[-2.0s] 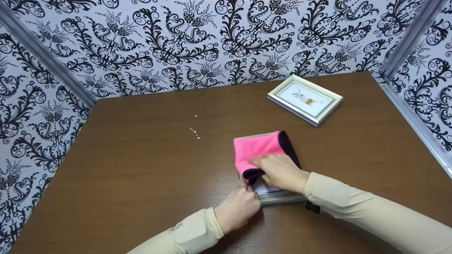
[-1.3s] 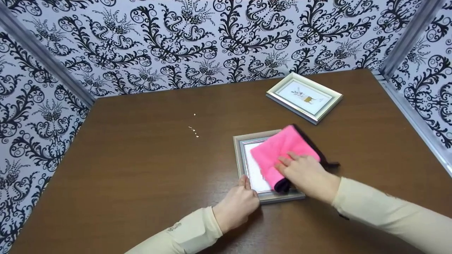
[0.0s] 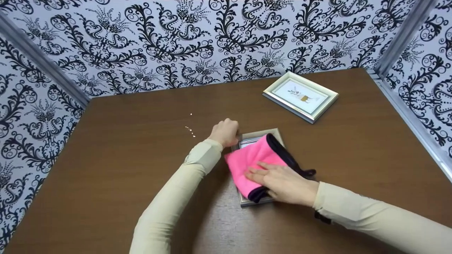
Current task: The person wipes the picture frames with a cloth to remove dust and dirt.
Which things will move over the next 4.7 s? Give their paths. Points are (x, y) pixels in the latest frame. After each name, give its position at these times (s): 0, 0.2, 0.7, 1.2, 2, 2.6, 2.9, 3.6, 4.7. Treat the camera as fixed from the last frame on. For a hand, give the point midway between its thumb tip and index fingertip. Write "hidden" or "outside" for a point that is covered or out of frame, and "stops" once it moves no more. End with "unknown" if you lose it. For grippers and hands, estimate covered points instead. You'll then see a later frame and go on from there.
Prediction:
pink cloth with black trim: (261, 167) (253, 175) (277, 167) (274, 178) (277, 182) (265, 187) (247, 210) (289, 209) (249, 215)
right hand: (258, 182) (259, 189) (278, 182) (269, 190) (283, 195) (270, 201) (254, 223) (292, 221) (252, 220)

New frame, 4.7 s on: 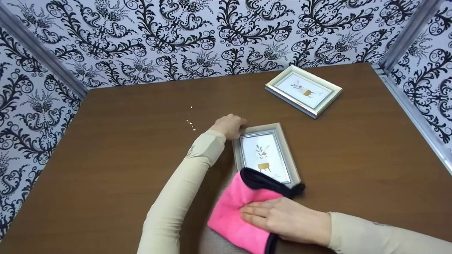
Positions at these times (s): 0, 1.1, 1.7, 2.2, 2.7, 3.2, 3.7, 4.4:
pink cloth with black trim: (249, 210) (251, 173) (249, 169) (244, 161) (249, 193) (242, 164) (247, 189) (242, 172)
right hand: (252, 215) (257, 184) (249, 178) (239, 178) (238, 210) (234, 174) (236, 197) (240, 190)

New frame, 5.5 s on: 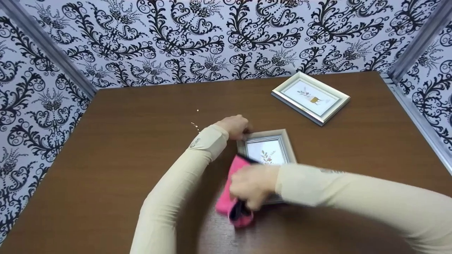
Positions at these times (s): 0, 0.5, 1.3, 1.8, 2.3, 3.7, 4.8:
pink cloth with black trim: (239, 189) (256, 188) (257, 146) (257, 138) hidden (252, 143) (242, 131)
left hand: (247, 140) (246, 139) (252, 200) (260, 200) (258, 202) (253, 200) (251, 203)
right hand: (251, 202) (263, 199) (258, 158) (253, 150) unknown

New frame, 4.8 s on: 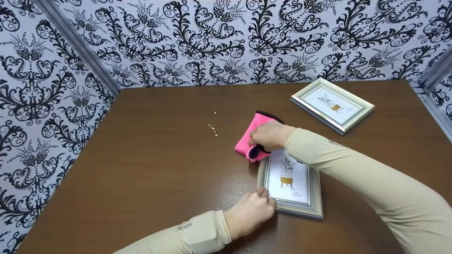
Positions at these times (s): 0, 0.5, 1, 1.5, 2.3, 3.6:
pink cloth with black trim: (258, 135) (252, 157) (260, 131) (254, 156) (315, 132) (319, 176)
silver-beige picture frame with plant print: (289, 176) (289, 176) (289, 176) (291, 176) (282, 162) (255, 121)
left hand: (264, 210) (264, 209) (265, 209) (265, 208) (261, 196) (236, 144)
right hand: (262, 151) (260, 169) (265, 145) (261, 169) (317, 138) (309, 192)

